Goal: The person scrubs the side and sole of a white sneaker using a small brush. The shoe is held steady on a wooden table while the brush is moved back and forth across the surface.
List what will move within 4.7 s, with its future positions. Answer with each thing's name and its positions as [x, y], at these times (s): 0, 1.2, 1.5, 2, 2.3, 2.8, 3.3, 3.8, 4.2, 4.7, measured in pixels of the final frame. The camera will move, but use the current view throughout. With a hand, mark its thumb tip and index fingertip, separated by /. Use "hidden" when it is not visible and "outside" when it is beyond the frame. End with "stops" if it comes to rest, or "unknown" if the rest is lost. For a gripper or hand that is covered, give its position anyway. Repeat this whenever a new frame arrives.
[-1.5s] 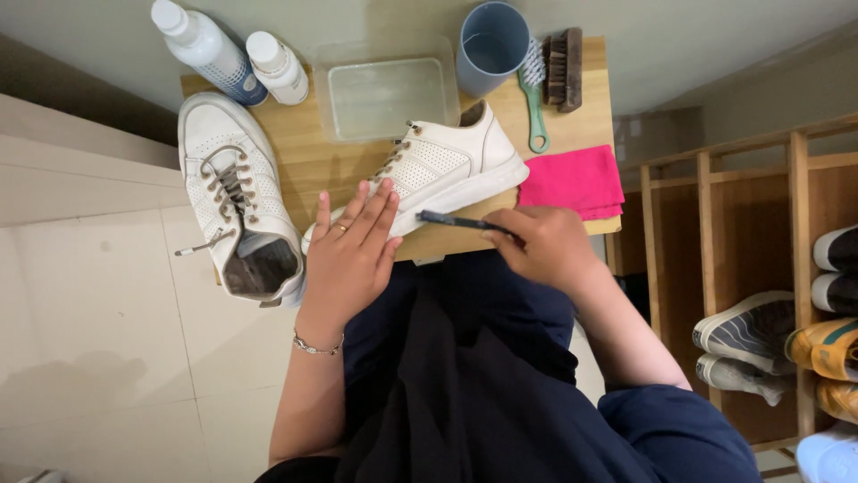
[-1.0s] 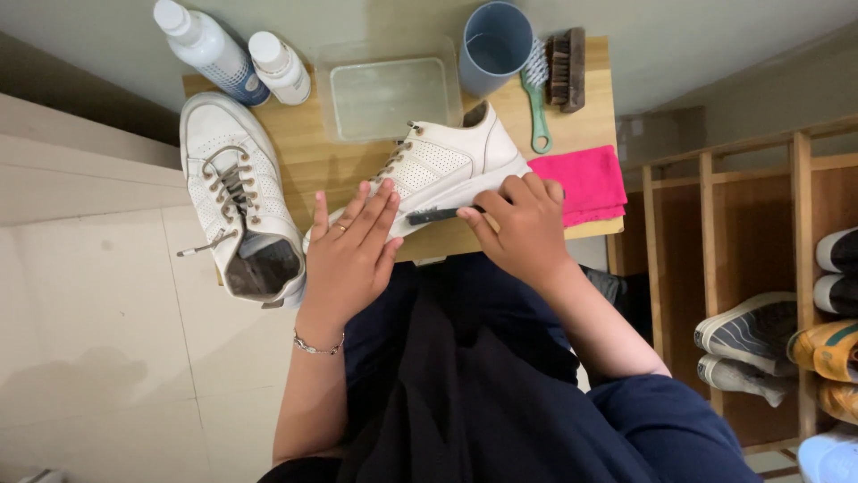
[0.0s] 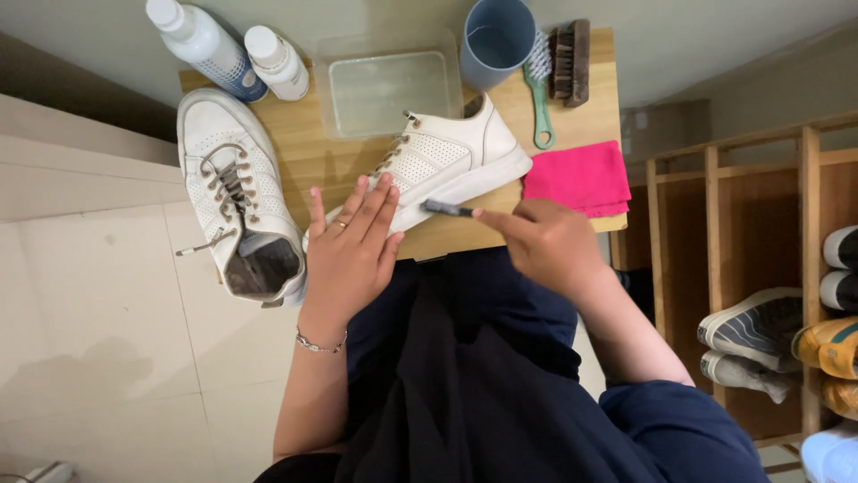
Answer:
black toothbrush: [488, 216] [468, 236] [478, 223] [478, 223] [483, 229] [484, 222] [485, 218] [494, 211] [509, 213] [510, 211]
right hand: [503, 220]/[483, 220] [478, 241]/[458, 234] [486, 226]/[470, 220] [488, 227]/[469, 221] [497, 233]/[476, 229] [496, 226]/[480, 223] [494, 225]/[479, 221] [500, 217]/[487, 213] [513, 219]/[500, 215] [515, 226]/[498, 221]

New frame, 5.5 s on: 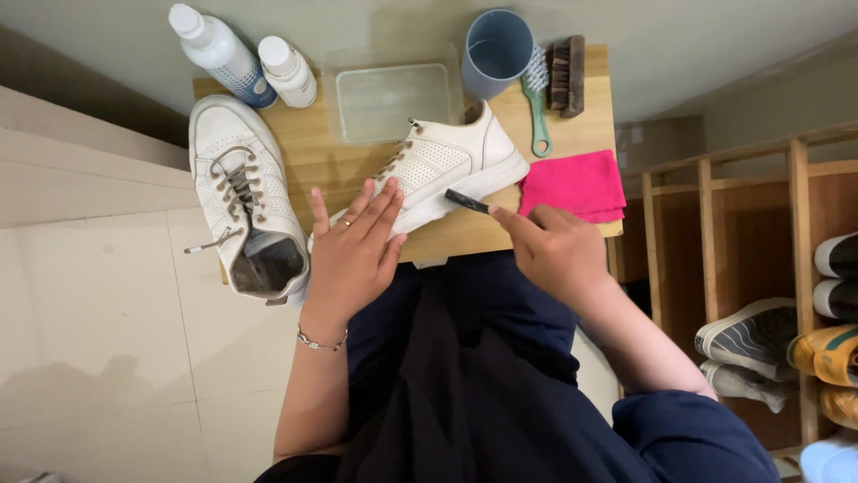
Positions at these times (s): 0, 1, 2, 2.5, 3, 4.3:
black toothbrush: [504, 216] [525, 208] [545, 191] [542, 181] [544, 175] [550, 184]
right hand: [512, 218]/[498, 216] [534, 211]/[519, 206] [554, 198]/[538, 193] [556, 180]/[533, 185] [544, 176]/[537, 180] [542, 184]/[543, 187]

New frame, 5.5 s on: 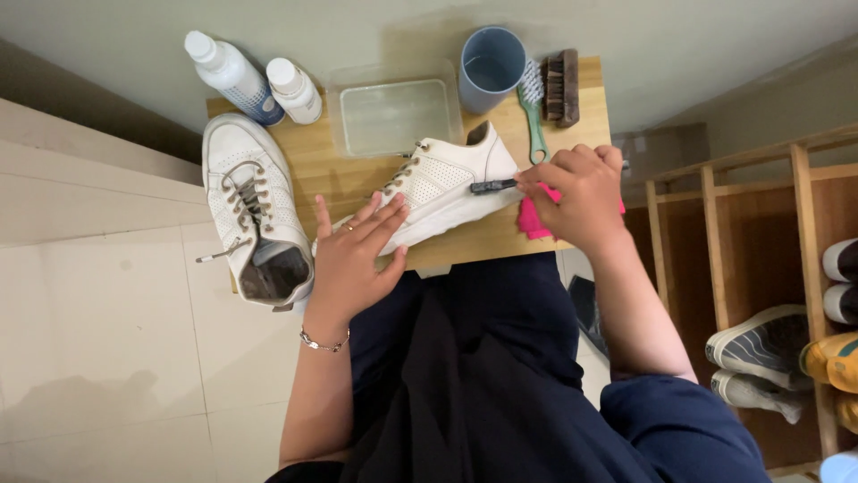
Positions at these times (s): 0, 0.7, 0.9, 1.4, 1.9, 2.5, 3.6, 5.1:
black toothbrush: [534, 181] [531, 203] [543, 192] [512, 206] [493, 209] [470, 225] [481, 212] [472, 206]
left hand: [404, 246]/[410, 213] [402, 243]/[405, 208] [403, 246]/[409, 211] [405, 246]/[409, 211] [389, 237]/[399, 210] [388, 240]/[399, 210] stops
right hand: [526, 186]/[525, 185] [524, 207]/[522, 206] [527, 195]/[527, 195] [497, 212]/[496, 212] [471, 216]/[476, 211] [451, 229]/[453, 226] [458, 218]/[460, 219] [447, 212]/[452, 215]

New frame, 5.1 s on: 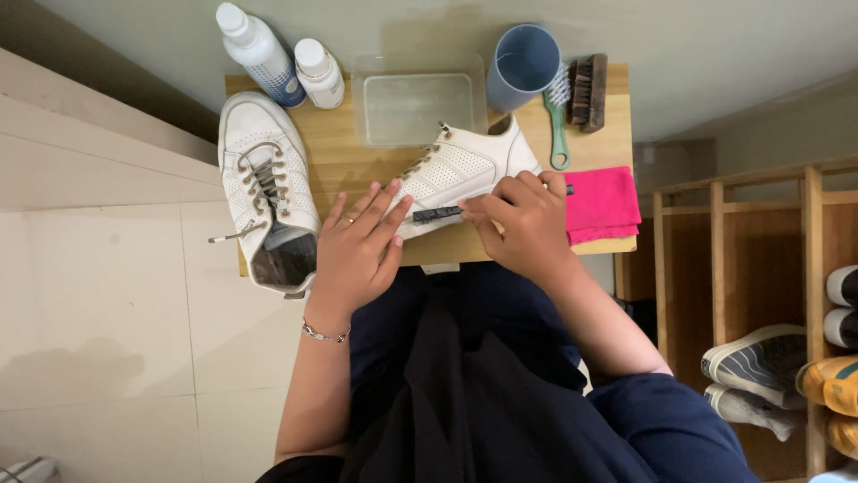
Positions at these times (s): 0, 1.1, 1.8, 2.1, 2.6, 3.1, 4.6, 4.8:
black toothbrush: [491, 204] [488, 213] [521, 209] [505, 216] [514, 215] [520, 210] [531, 211] [550, 208]
right hand: [465, 208]/[470, 211] [469, 216]/[469, 219] [497, 211]/[498, 211] [481, 215]/[482, 217] [491, 214]/[493, 217] [498, 208]/[501, 209] [511, 209]/[513, 212] [526, 207]/[530, 208]

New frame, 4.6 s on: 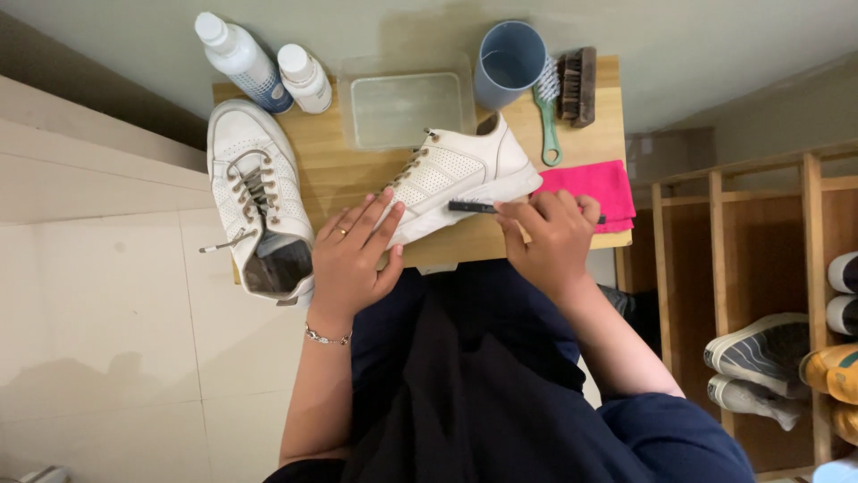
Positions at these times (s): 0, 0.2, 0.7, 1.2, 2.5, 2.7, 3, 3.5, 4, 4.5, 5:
black toothbrush: [524, 212] [543, 208] [551, 208] [551, 210] [565, 203] [544, 211] [569, 199] [566, 204] [554, 210] [560, 206] [561, 214]
left hand: [400, 241]/[406, 203] [400, 243]/[405, 202] [402, 245]/[389, 202] [410, 247]/[404, 215] [407, 245]/[407, 220] stops
right hand: [504, 211]/[506, 213] [519, 208]/[523, 209] [525, 209]/[529, 207] [522, 209]/[527, 208] [539, 203]/[541, 202] [527, 212]/[526, 211] [548, 200]/[549, 196] [536, 205]/[547, 207] [531, 209]/[532, 204] [535, 204]/[539, 207] [535, 213]/[537, 208]

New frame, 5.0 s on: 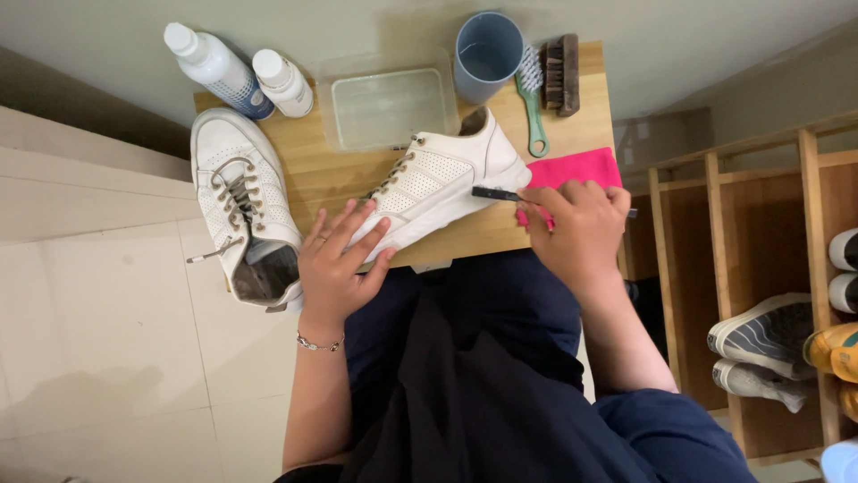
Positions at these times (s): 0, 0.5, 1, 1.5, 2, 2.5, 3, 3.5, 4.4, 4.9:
black toothbrush: [551, 203] [554, 202] [551, 200] [543, 200] [542, 195] [534, 196] [522, 202] [513, 205] [494, 211] [481, 217]
right hand: [525, 204]/[526, 198] [528, 202]/[530, 197] [524, 200]/[527, 196] [515, 199]/[518, 194] [518, 197]/[517, 192] [507, 197]/[511, 191] [495, 202]/[499, 200] [484, 206]/[490, 201] [466, 216]/[471, 211] [458, 219]/[460, 213]

